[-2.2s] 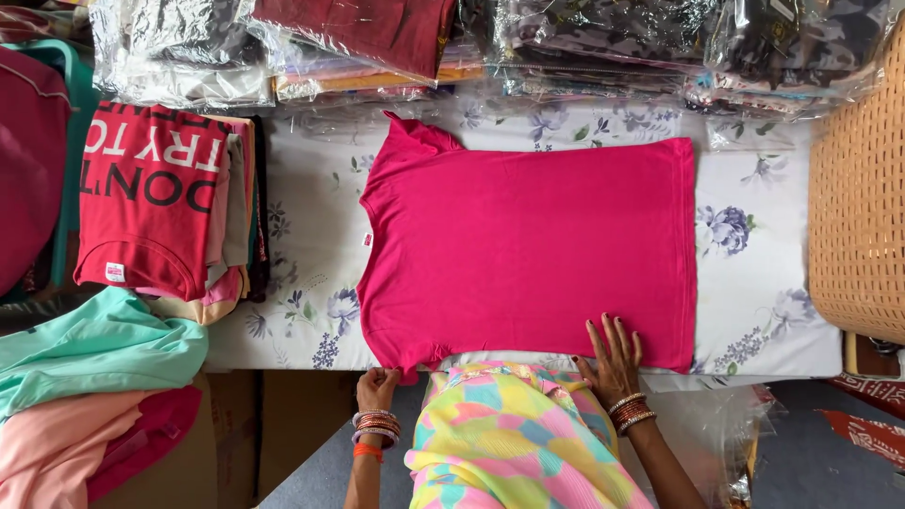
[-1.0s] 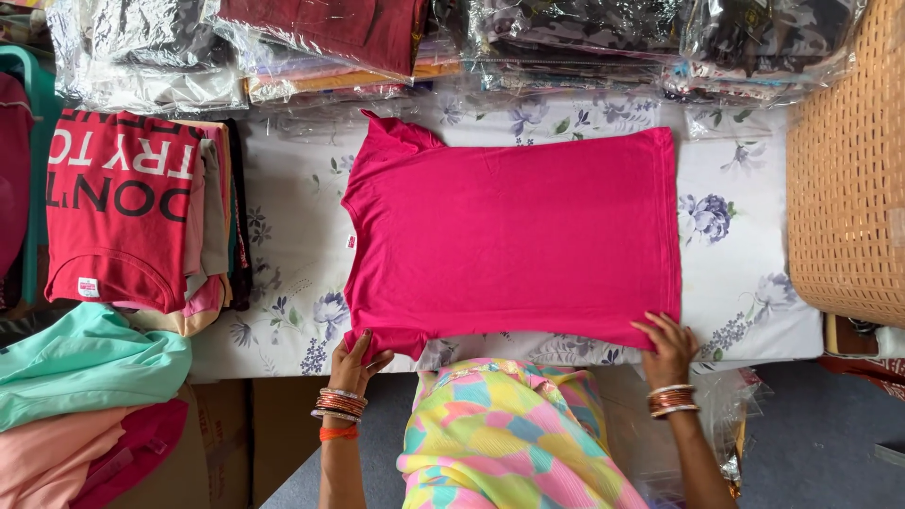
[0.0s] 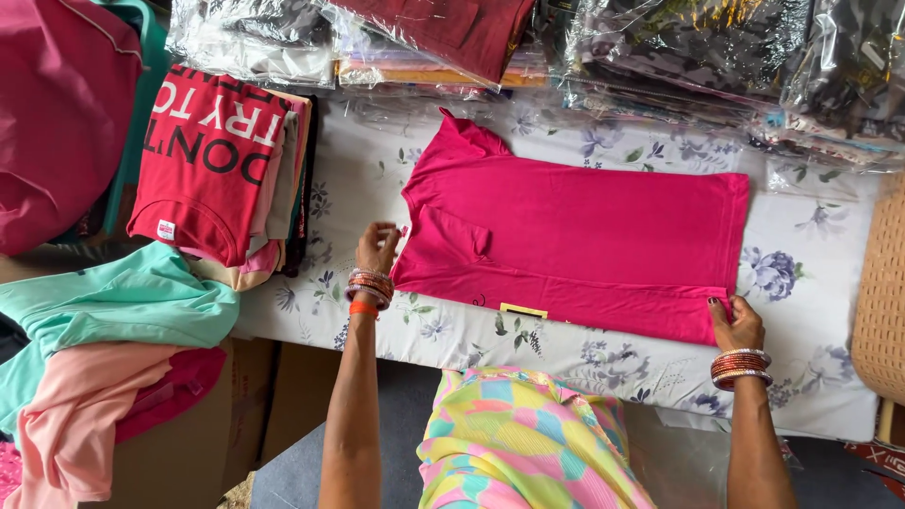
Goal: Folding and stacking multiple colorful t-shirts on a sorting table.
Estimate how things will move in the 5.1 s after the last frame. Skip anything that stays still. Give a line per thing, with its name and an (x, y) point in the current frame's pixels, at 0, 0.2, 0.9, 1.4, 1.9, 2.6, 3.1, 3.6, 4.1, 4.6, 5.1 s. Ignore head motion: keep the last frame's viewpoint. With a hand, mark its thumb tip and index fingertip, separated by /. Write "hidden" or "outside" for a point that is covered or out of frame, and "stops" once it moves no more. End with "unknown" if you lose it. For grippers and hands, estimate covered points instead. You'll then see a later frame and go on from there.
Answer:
left hand: (396, 229)/(393, 227) (406, 266)/(391, 264) (392, 269)/(387, 265) (389, 277)/(385, 272) (405, 281)/(392, 256) (420, 288)/(396, 261) (428, 273)/(412, 251) (432, 251)/(449, 250) (439, 227)/(446, 208) (438, 223)/(450, 211) (432, 267)/(445, 262)
right hand: (711, 300)/(721, 298) (708, 298)/(719, 297) (703, 310)/(727, 300) (714, 330)/(724, 331) (719, 328)/(744, 320) (693, 322)/(735, 303) (652, 308)/(691, 289) (659, 303)/(695, 281) (652, 268)/(674, 243) (637, 277)/(650, 254) (630, 299)/(638, 278)

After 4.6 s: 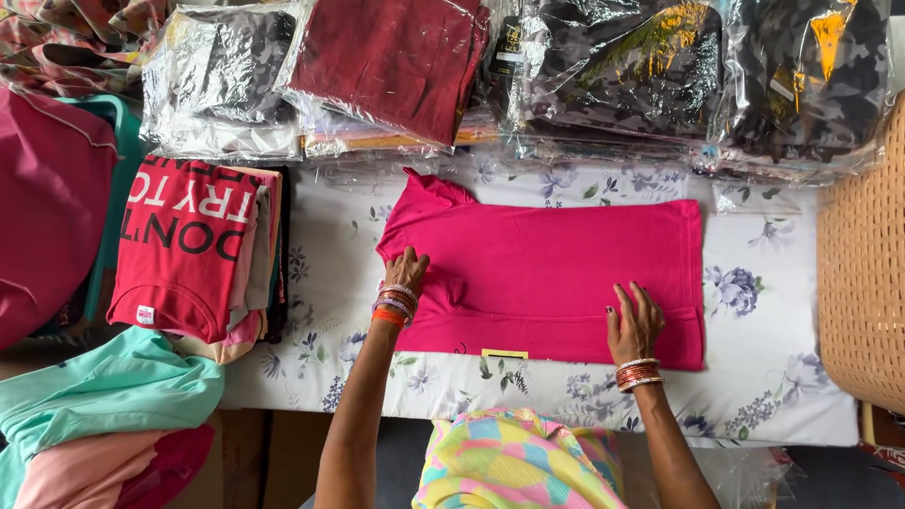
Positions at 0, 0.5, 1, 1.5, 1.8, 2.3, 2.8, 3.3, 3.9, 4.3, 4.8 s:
magenta DREAM t-shirt: (540, 280) (542, 282) (538, 283) (538, 283) (538, 283) (540, 280) (537, 298) (533, 304) (540, 303) (537, 306) (544, 303)
left hand: (415, 277)/(424, 264) (413, 322)/(425, 316) (474, 345)/(459, 303) (452, 332)/(439, 297) (425, 265)/(412, 242) (433, 197)/(443, 179) (418, 257)/(415, 247) (410, 295)/(415, 291) (387, 247)/(375, 241) (391, 240)/(387, 233) (415, 248)/(402, 227)
right hand: (608, 308)/(617, 284) (606, 330)/(610, 309) (595, 328)/(597, 307) (600, 328)/(605, 305) (652, 261)/(649, 235) (679, 221)/(663, 196) (678, 267)/(680, 256) (681, 305)/(681, 292) (686, 313)/(681, 300) (688, 314)/(684, 302) (610, 293)/(620, 264)

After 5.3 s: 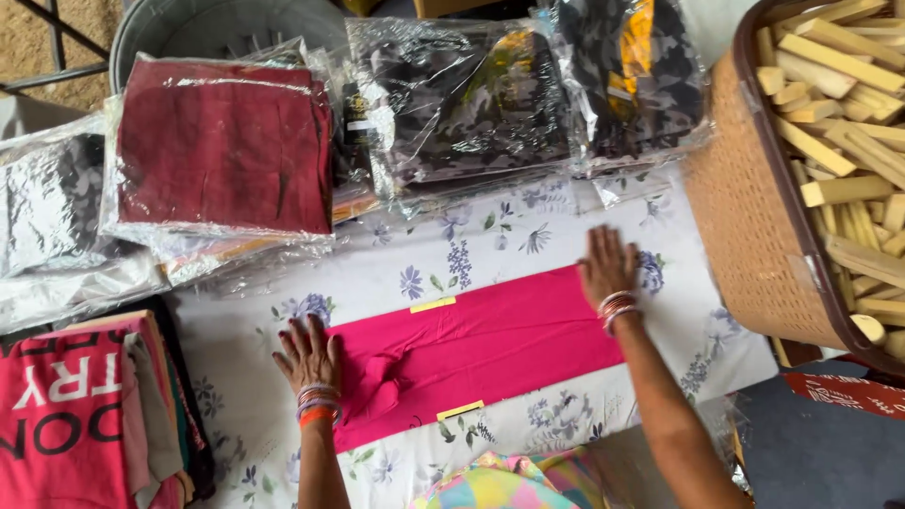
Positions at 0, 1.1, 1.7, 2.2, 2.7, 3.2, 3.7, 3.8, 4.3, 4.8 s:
magenta DREAM t-shirt: (474, 351) (472, 349) (475, 354) (465, 349) (465, 349) (465, 349) (462, 347) (457, 352) (439, 360) (424, 360)
left hand: (332, 337)/(307, 314) (310, 341)/(320, 330) (314, 368)/(307, 349) (376, 363)/(352, 336) (395, 359)/(372, 331) (395, 355)/(373, 328) (436, 367)/(413, 340) (453, 372)/(434, 344) (510, 329)/(515, 314) (480, 323)/(483, 325)
right hand: (580, 257)/(593, 227) (379, 380)/(381, 364) (386, 347)/(390, 329) (390, 392)/(370, 347) (447, 347)/(446, 307) (599, 280)/(615, 251) (592, 299)/(620, 293) (590, 300)/(616, 297) (547, 316)/(564, 303) (490, 412)/(485, 399)

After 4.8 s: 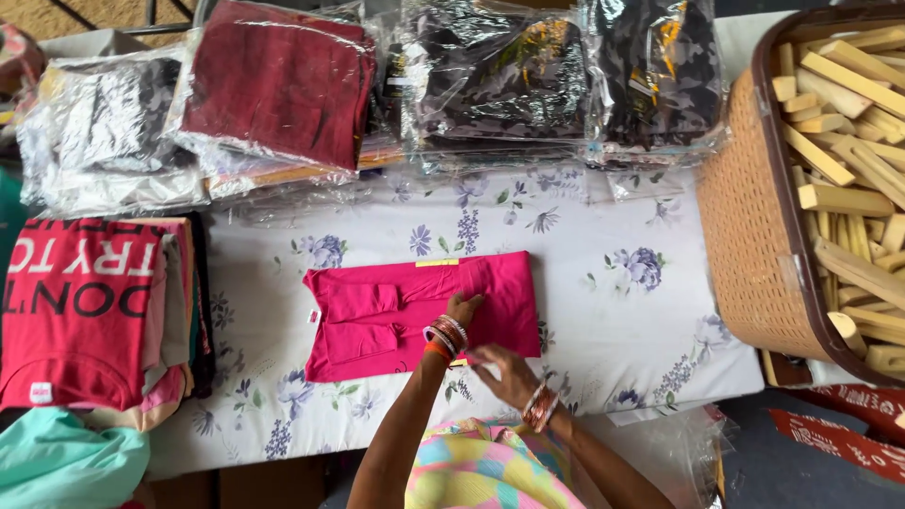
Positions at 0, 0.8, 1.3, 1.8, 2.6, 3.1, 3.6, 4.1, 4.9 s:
magenta DREAM t-shirt: (424, 314) (415, 303) (417, 308) (406, 302) (403, 298) (446, 320) stops
left hand: (483, 293)/(486, 296) (416, 273)/(424, 256) (354, 302)/(356, 289) (348, 308)/(321, 280) (358, 338)/(327, 317) (397, 366)/(362, 338) (451, 322)/(435, 286) (394, 293)/(380, 269) (394, 347)/(384, 318)
right hand: (478, 365)/(476, 353) (432, 321)/(441, 292) (451, 333)/(457, 316) (443, 368)/(455, 354) (459, 302)/(481, 283) (509, 329)/(531, 301) (454, 318)/(452, 281) (491, 279)/(510, 245) (498, 334)/(528, 303)

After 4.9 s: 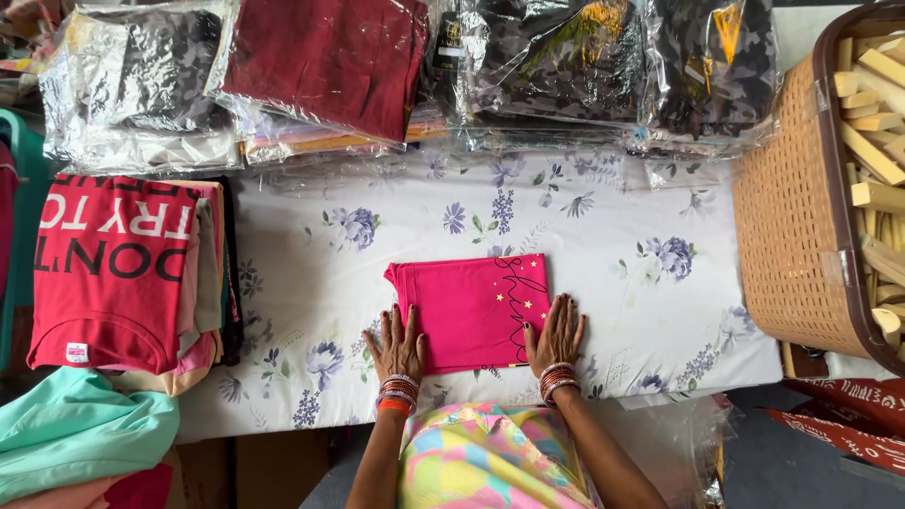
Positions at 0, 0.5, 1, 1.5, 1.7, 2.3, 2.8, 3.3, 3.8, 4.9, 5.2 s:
magenta DREAM t-shirt: (472, 312) (474, 313) (459, 314) (410, 346) (413, 327) (466, 290) (473, 293) (483, 311) (475, 303) stops
left hand: (422, 333)/(412, 304) (445, 332)/(457, 338) (438, 329)/(457, 336) (411, 313)/(435, 314) (399, 300)/(427, 298) (376, 280)/(411, 269) (412, 336)/(407, 310) (437, 368)/(413, 336) (464, 348)/(450, 308) (459, 286)/(442, 247) (459, 360)/(458, 324)
right hand: (527, 325)/(560, 296) (539, 299)/(554, 299) (483, 304)/(480, 298) (439, 397)/(417, 403) (481, 352)/(460, 341) (551, 293)/(531, 276) (527, 337)/(553, 316) (557, 349)/(582, 322) (503, 330)/(511, 291) (517, 271)/(537, 239) (509, 340)/(517, 303)

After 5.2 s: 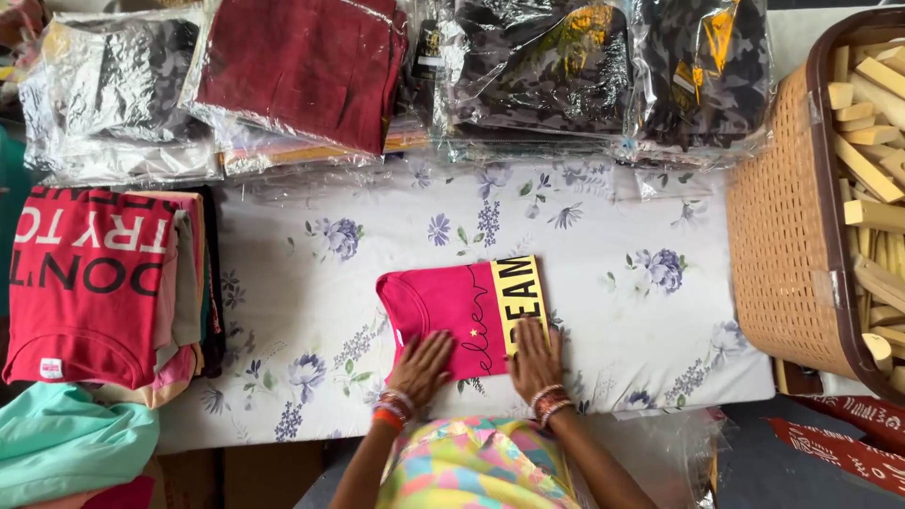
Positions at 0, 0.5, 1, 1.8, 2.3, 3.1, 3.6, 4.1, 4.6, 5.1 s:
magenta DREAM t-shirt: (465, 318) (472, 322) (464, 313) (399, 354) (87, 314) (38, 329) stops
mint green t-shirt: (71, 440) (71, 440) (71, 440) (71, 440) (71, 440) (71, 440) (38, 457) outside (252, 339) (560, 296)
left hand: (453, 375)/(453, 339) (441, 389)/(442, 371) (505, 357)/(520, 341) (372, 348)/(370, 337) (166, 348)/(162, 332) (195, 382)/(183, 369) (107, 383)/(94, 381) outside outside (431, 87)/(428, 72)
right hand: (504, 356)/(512, 320) (533, 317)/(556, 306) (509, 301)/(510, 287) (469, 292)/(465, 265) (169, 200)/(152, 177) (381, 309)/(372, 288) (384, 328)/(372, 305) (374, 357)/(361, 325) (410, 359)/(404, 314) (722, 264)/(701, 244)

